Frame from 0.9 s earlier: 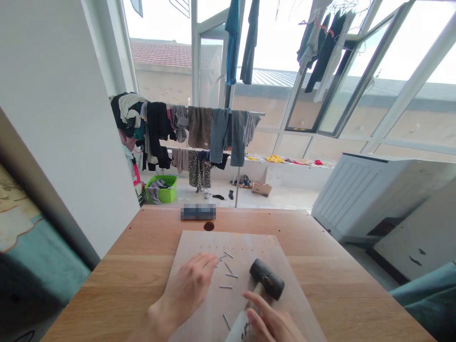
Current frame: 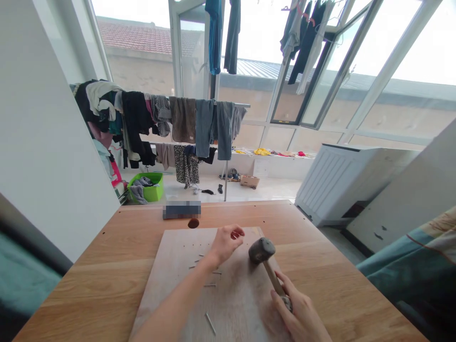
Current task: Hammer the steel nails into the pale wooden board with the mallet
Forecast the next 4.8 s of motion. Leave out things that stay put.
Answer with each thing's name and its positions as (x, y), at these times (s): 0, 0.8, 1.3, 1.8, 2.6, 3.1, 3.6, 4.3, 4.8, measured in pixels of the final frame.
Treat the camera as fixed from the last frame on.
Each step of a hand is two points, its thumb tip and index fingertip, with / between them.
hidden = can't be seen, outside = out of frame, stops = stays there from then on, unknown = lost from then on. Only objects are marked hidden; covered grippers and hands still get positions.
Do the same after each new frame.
black rubber mallet: (268, 264) (275, 257) (270, 252) (262, 268) (264, 268) (264, 265) (254, 246) (258, 270) (259, 270)
steel nail: (238, 235) (246, 240) (246, 239) (247, 240) (248, 242) (248, 242) hidden hidden hidden
steel nail: (202, 256) (202, 256) (202, 256) (218, 246) (235, 236) (235, 238) (236, 239) stops
steel nail: (217, 273) (217, 273) (217, 273) (217, 273) (217, 273) (217, 273) (217, 273) (230, 264) (226, 238)
left hand: (241, 239)/(245, 239) (246, 244)/(251, 237) (246, 245)/(248, 234) (211, 266)/(217, 267) (239, 239)/(241, 239) (237, 241)/(240, 241) (235, 243)/(241, 235) (213, 272)/(222, 278) (228, 242)/(234, 238)
right hand: (275, 289)/(269, 272) (276, 272)/(272, 266) (272, 270)/(265, 262) (268, 291)/(261, 279) (269, 291)/(261, 282) (268, 287)/(262, 278) (256, 261)/(251, 254) (264, 292)/(256, 282) (265, 291)/(257, 281)

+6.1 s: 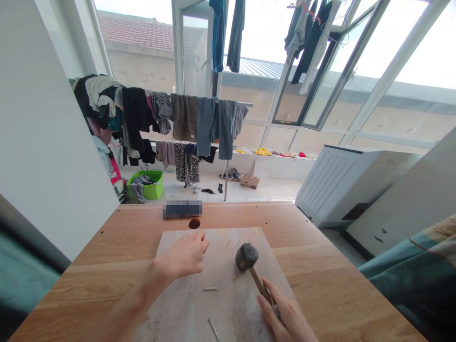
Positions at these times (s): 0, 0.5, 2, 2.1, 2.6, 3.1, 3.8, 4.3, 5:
black rubber mallet: (254, 271) (254, 271) (242, 264) (245, 269) (245, 269) (245, 269) (223, 250) (233, 270) (234, 268)
steel nail: (204, 243) (215, 234) (216, 240) (218, 244) stops
steel nail: hidden hidden hidden hidden (198, 260) (208, 238) (208, 241) stops
steel nail: hidden (195, 268) (195, 268) (195, 268) (195, 268) (195, 268) (195, 268) (195, 270) (198, 241)
left hand: (195, 260)/(202, 258) (215, 245)/(221, 239) (218, 246)/(221, 235) (216, 245)/(219, 235) (189, 266)/(192, 267) (210, 241)/(212, 242) (206, 246)/(212, 235) (187, 278)/(188, 272) (192, 246)/(197, 250)
right hand: (260, 295)/(253, 281) (259, 293)/(252, 281) (246, 284)/(241, 273) (248, 292)/(243, 279) (250, 291)/(244, 280) (248, 293)/(242, 281) (225, 268)/(221, 259) (237, 294)/(232, 280) (239, 292)/(235, 280)

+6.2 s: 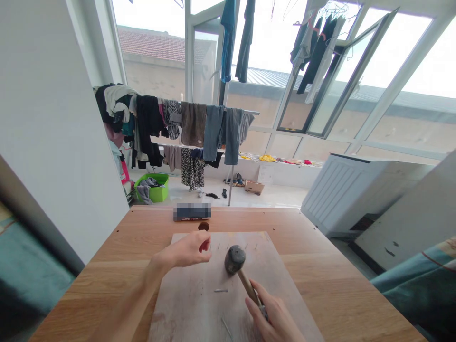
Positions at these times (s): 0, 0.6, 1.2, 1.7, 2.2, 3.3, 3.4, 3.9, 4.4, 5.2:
black rubber mallet: (242, 275) (245, 274) (245, 274) (235, 264) (219, 254) (239, 272) (238, 272) (238, 271) (203, 253) (289, 293)
steel nail: (221, 291) (221, 290) (200, 245) (201, 246) stops
steel nail: (227, 329) (227, 329) (227, 329) (227, 329) (227, 329) (191, 247) (190, 247) (193, 246) (190, 245) (290, 238)
left hand: (208, 255)/(206, 252) (216, 289)/(223, 291) (203, 246)/(205, 244) (203, 247)/(207, 242) (202, 248)/(205, 234) (190, 248)/(194, 253) (190, 247)/(194, 255) (194, 249)/(198, 248) (193, 248)/(199, 237) (175, 301)/(179, 283)
right hand: (247, 295)/(241, 285) (247, 295)/(242, 286) (248, 293)/(242, 289) (239, 279)/(235, 275) (222, 268)/(218, 268) (242, 290)/(240, 281) (242, 289)/(240, 281) (240, 286)/(237, 283) (204, 265)/(201, 266) unknown

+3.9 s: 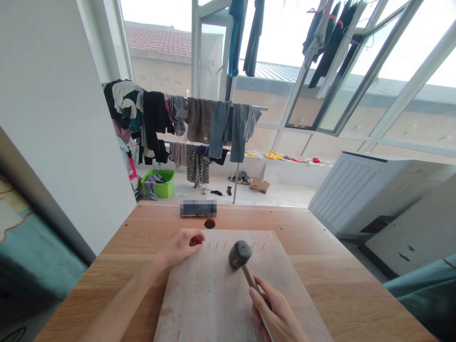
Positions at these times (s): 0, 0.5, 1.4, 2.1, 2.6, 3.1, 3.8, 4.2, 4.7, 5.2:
black rubber mallet: (246, 270) (211, 250) (302, 296) stops
pale wooden board: (234, 287) (234, 287) (232, 290) (334, 294) (318, 295) (251, 288) (251, 288) (251, 288) (251, 288) (243, 292)
steel nail: (200, 242) (198, 242) (304, 239) (304, 239) (304, 239) (304, 239) hidden hidden hidden hidden
left hand: (200, 245)/(204, 244) (199, 244)/(205, 234) (181, 295)/(185, 278) (299, 303)/(289, 275) (298, 324)/(294, 287) (218, 253)/(217, 239) (233, 240)/(235, 238) (242, 242)/(245, 240) (233, 272)/(235, 244) (174, 328)/(179, 293)
right hand: (247, 285)/(244, 281) (211, 262)/(207, 262) unknown

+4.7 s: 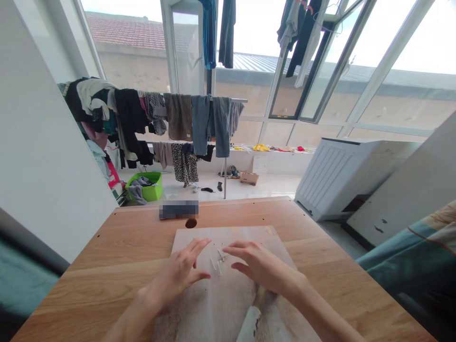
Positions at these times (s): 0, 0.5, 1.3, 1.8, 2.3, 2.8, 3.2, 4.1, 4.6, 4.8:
black rubber mallet: (258, 304) (258, 304) (258, 304) (258, 304) (246, 295) (257, 266) (271, 260) (268, 258) (256, 245) (259, 247)
pale wooden board: (231, 284) (223, 288) (157, 302) (206, 287) stops
left hand: (211, 271)/(213, 242) (150, 338)/(155, 301) (89, 332)/(96, 304) (179, 297)/(188, 281) (216, 279)/(215, 253) (224, 263)/(223, 260) (240, 238)/(242, 232) (244, 239)/(248, 238) (243, 240)/(248, 227) (242, 241)/(246, 227)
right hand: (233, 265)/(221, 257) (291, 280)/(284, 261) (233, 300)/(227, 278) unknown

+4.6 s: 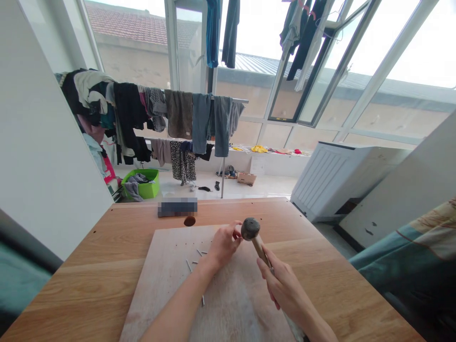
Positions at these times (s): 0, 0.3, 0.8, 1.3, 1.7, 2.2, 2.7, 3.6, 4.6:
black rubber mallet: (256, 244) (259, 245) (262, 258) (264, 258) (264, 257) (246, 247) (248, 255) (253, 268) (243, 254)
left hand: (241, 239)/(246, 227) (240, 240)/(245, 226) (204, 258)/(209, 260) (232, 236)/(234, 238) (232, 239)/(234, 239) (232, 239)/(235, 230) (194, 261)/(197, 257) (222, 239)/(226, 240) (211, 254)/(214, 244)
right hand: (258, 258)/(253, 247) (259, 260)/(256, 247) (262, 272)/(261, 261) (263, 272)/(262, 261) (262, 271)/(261, 260) (246, 260)/(241, 249) unknown

